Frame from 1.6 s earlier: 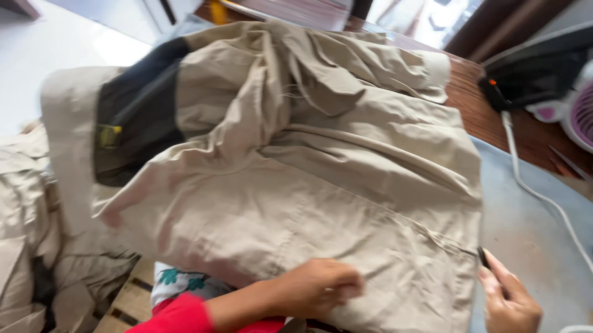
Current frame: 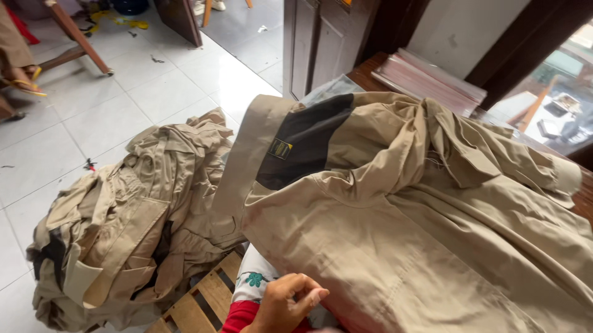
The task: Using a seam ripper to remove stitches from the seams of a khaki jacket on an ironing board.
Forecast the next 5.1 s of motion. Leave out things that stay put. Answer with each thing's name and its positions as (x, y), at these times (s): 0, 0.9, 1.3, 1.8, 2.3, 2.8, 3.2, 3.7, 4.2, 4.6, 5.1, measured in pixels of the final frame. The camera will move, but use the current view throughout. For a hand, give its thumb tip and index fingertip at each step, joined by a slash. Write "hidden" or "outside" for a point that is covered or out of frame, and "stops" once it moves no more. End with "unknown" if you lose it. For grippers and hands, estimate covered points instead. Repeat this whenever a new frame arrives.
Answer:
black thread snips: hidden (404, 205) (370, 207) (394, 258) (392, 210) (395, 213) (399, 221) (367, 178) (375, 181) stops
left hand: (323, 295)/(314, 299) (356, 222)/(351, 190) (355, 224)/(350, 189) (356, 223)/(350, 189) (355, 225)/(350, 191) (356, 224)/(351, 190) (355, 224)/(351, 191) (346, 216)/(343, 183) (347, 191)/(339, 182) (317, 167)/(319, 170) (334, 170)/(334, 162)
right hand: (361, 288)/(310, 279) (392, 214)/(390, 210) (381, 220)/(378, 208) (378, 267)/(389, 283) (386, 215)/(387, 208) (382, 221)/(391, 217) (384, 234)/(380, 231) (351, 186)/(349, 183) (356, 186)/(353, 181) stops

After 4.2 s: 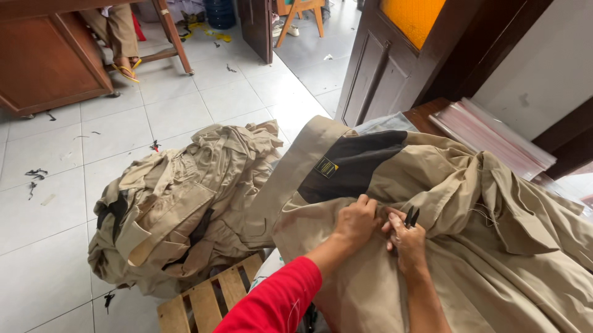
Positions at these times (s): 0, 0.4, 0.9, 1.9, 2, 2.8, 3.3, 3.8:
black thread snips: (410, 219) (412, 221) (412, 221) (411, 220) (411, 219) (410, 249) (388, 244) (390, 246)
left hand: (379, 222)/(373, 211) (355, 190)/(357, 195) (372, 198)/(373, 191) (325, 199)/(319, 225) (315, 213)/(313, 242) (290, 197)/(300, 192) (300, 221)/(309, 216) (290, 245)/(294, 243)
right hand: (391, 219)/(388, 214) (393, 219)/(388, 213) (394, 219)/(388, 215) (395, 218)/(385, 219) (397, 215)/(385, 221) (391, 250)/(387, 248) (370, 246)/(366, 247) (372, 247)/(366, 251)

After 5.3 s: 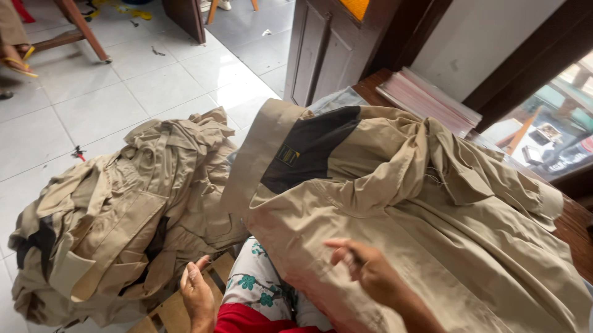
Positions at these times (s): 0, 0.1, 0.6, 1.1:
black thread snips: (356, 258) (390, 236) (448, 181) (395, 233)
left hand: (189, 272)/(208, 266) (197, 269)/(208, 260) (215, 274)/(220, 263) (238, 262)/(244, 253)
right hand: (348, 262)/(328, 250) (380, 236)/(367, 226) (444, 184)/(438, 180) (385, 237)/(374, 226)

